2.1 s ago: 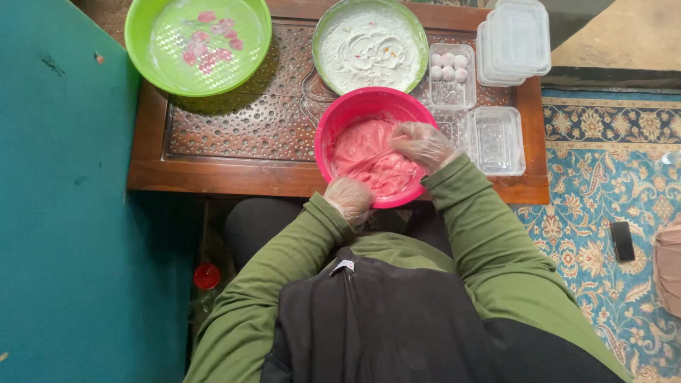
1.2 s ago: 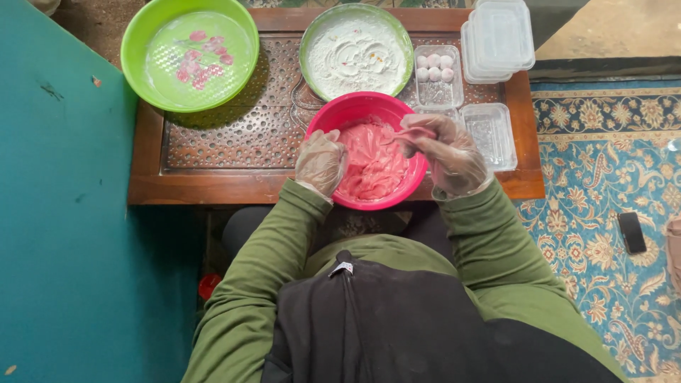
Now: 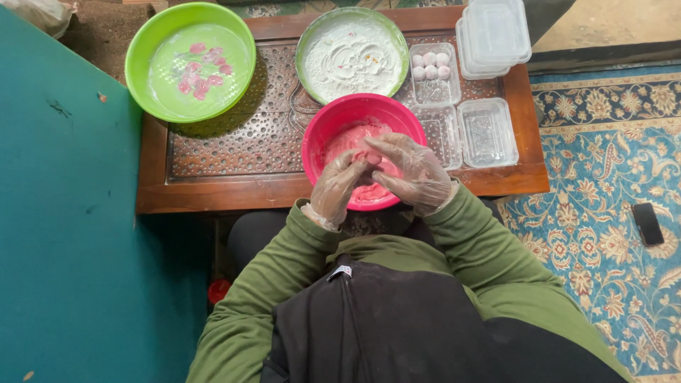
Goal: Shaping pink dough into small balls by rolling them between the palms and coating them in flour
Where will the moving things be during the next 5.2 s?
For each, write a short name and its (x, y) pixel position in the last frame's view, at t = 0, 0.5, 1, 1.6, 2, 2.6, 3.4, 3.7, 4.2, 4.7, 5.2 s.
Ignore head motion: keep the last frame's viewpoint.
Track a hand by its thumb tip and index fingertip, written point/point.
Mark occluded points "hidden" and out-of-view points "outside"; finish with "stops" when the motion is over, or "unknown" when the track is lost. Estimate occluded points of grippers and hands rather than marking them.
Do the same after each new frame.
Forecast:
small piece of pink dough: (369, 157) (368, 164) (369, 165) (368, 174) (374, 171) (363, 178) (373, 174) (361, 184) (366, 188) (378, 182) (369, 189)
left hand: (367, 157)/(373, 156) (365, 160)/(374, 160) (370, 170)/(376, 168) (368, 170)/(373, 178) (358, 172)/(362, 178) (363, 177)/(368, 179) (352, 181)/(359, 177) (368, 172)/(384, 170) (371, 182)/(373, 187) (349, 186)/(351, 188) (349, 183)/(357, 178)
right hand: (373, 176)/(367, 139) (373, 172)/(369, 160) (376, 164)/(370, 159) (364, 183)/(362, 179) (395, 162)/(394, 172) (353, 207)/(350, 153) (396, 171)/(392, 165) (366, 197)/(350, 177) (368, 202)/(362, 190) (400, 182)/(395, 177) (364, 210)/(356, 162)

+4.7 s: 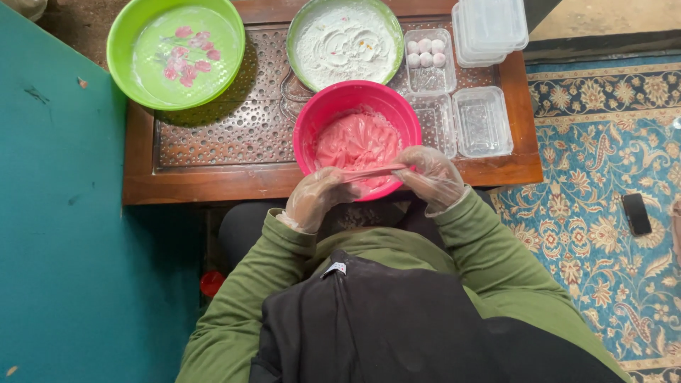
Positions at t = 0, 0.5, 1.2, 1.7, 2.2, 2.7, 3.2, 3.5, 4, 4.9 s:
small piece of pink dough: (372, 171) (363, 179) (369, 181) (356, 176) (356, 177) (368, 170) (357, 177) (355, 175) (370, 182) (357, 183)
left hand: (343, 175)/(345, 178) (343, 172)/(351, 167) (366, 169)/(368, 179) (359, 188)/(364, 176) (371, 182)/(381, 181) (336, 171)/(348, 172) (361, 195)/(361, 175) (353, 177)/(362, 173) (354, 176)/(359, 181) (366, 185)/(373, 181)
right hand: (395, 171)/(390, 166) (358, 199)/(350, 150) (379, 185)/(376, 183) (357, 183)/(352, 156) (357, 194)/(350, 177) (394, 172)/(395, 168) (353, 201)/(351, 152) (352, 197)/(347, 169) (383, 186)/(380, 184) (357, 195)/(358, 186)

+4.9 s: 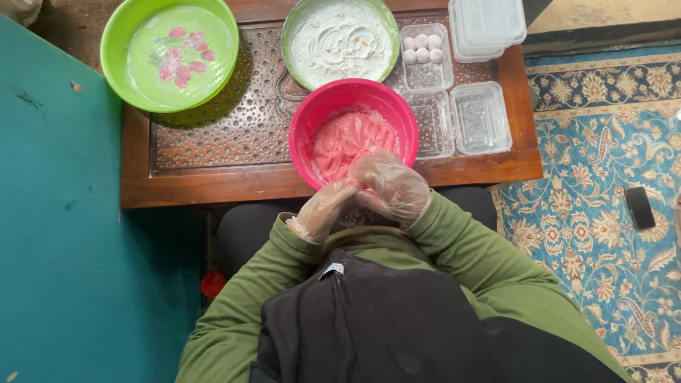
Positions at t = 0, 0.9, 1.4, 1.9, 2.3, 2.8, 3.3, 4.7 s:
left hand: (363, 184)/(371, 180) (358, 176)/(364, 184) (337, 167)/(356, 171) (346, 184)/(351, 171) (360, 179)/(369, 185) (341, 175)/(352, 170) (357, 181)/(363, 184) (336, 164)/(354, 154)
right hand: (354, 194)/(355, 186) (357, 191)/(351, 185) (378, 166)/(374, 156) (354, 195)/(346, 155) (368, 192)/(364, 187) (352, 189)/(344, 172) (355, 197)/(354, 186) (351, 193)/(346, 173)

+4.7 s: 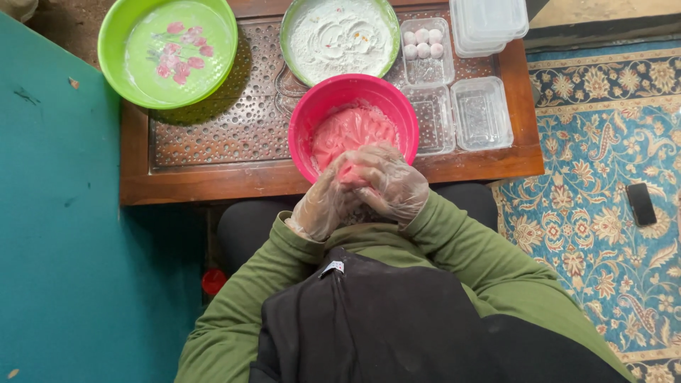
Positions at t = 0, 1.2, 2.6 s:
small piece of pink dough: (349, 172) (386, 150) hidden
left hand: (336, 162)/(355, 152) (314, 164)/(346, 142) (353, 126)/(365, 109)
right hand: (351, 190)/(347, 170) (387, 154)/(384, 146) (332, 229)/(318, 186)

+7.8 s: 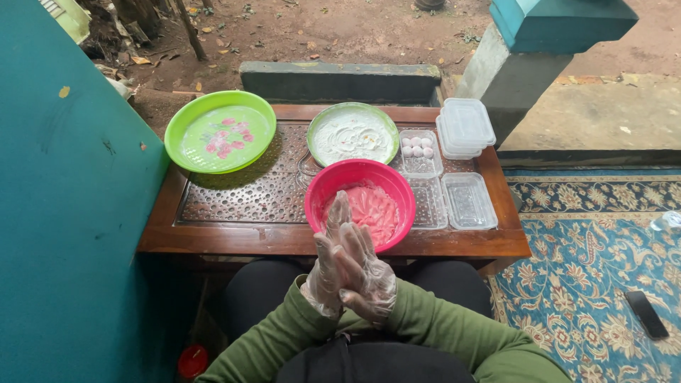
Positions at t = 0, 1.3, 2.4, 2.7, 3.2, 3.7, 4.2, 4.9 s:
small piece of pink dough: hidden (361, 266) hidden hidden (362, 270) (346, 275) (354, 272) (365, 268)
left hand: (355, 236)/(362, 225) (357, 236)/(368, 213) (364, 244)/(369, 218) (357, 244)/(360, 214) (361, 238)/(371, 216) (351, 226)/(361, 202) (359, 240)/(371, 212) (361, 244)/(369, 213)
right hand: (344, 291)/(340, 250) (363, 245)/(360, 203) (359, 262)/(346, 217) (338, 300)/(331, 256) (366, 252)/(356, 207) (346, 291)/(341, 248) (360, 275)/(349, 219) (369, 257)/(363, 208)

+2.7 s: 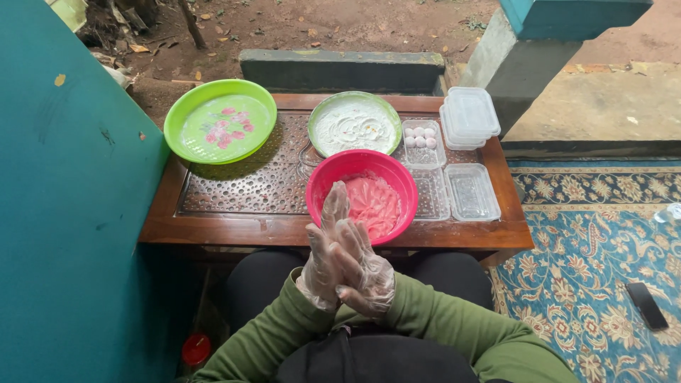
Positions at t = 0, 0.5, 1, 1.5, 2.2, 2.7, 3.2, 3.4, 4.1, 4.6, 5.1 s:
small piece of pink dough: hidden (364, 261) (348, 265) (356, 263) (367, 259) (361, 255) (355, 251) (356, 242) (358, 216) (382, 137) (363, 130)
left hand: (359, 235)/(362, 205) (364, 229)/(374, 206) (353, 216)/(364, 192) (362, 231)/(374, 202) (363, 235)/(372, 203) (374, 248)/(377, 214) (350, 229)/(363, 208) (342, 217)/(331, 192) (366, 220)/(352, 176) (303, 198)/(286, 180) (300, 214)/(300, 192)
right hand: (340, 291)/(333, 246) (368, 243)/(359, 197) (348, 282)/(343, 238) (362, 266)/(351, 210) (371, 247)/(365, 198) (349, 281)/(343, 240) (362, 258)/(352, 210) (342, 278)/(334, 233) (367, 202)/(343, 206) (388, 115)/(376, 116) (358, 105)/(353, 104)

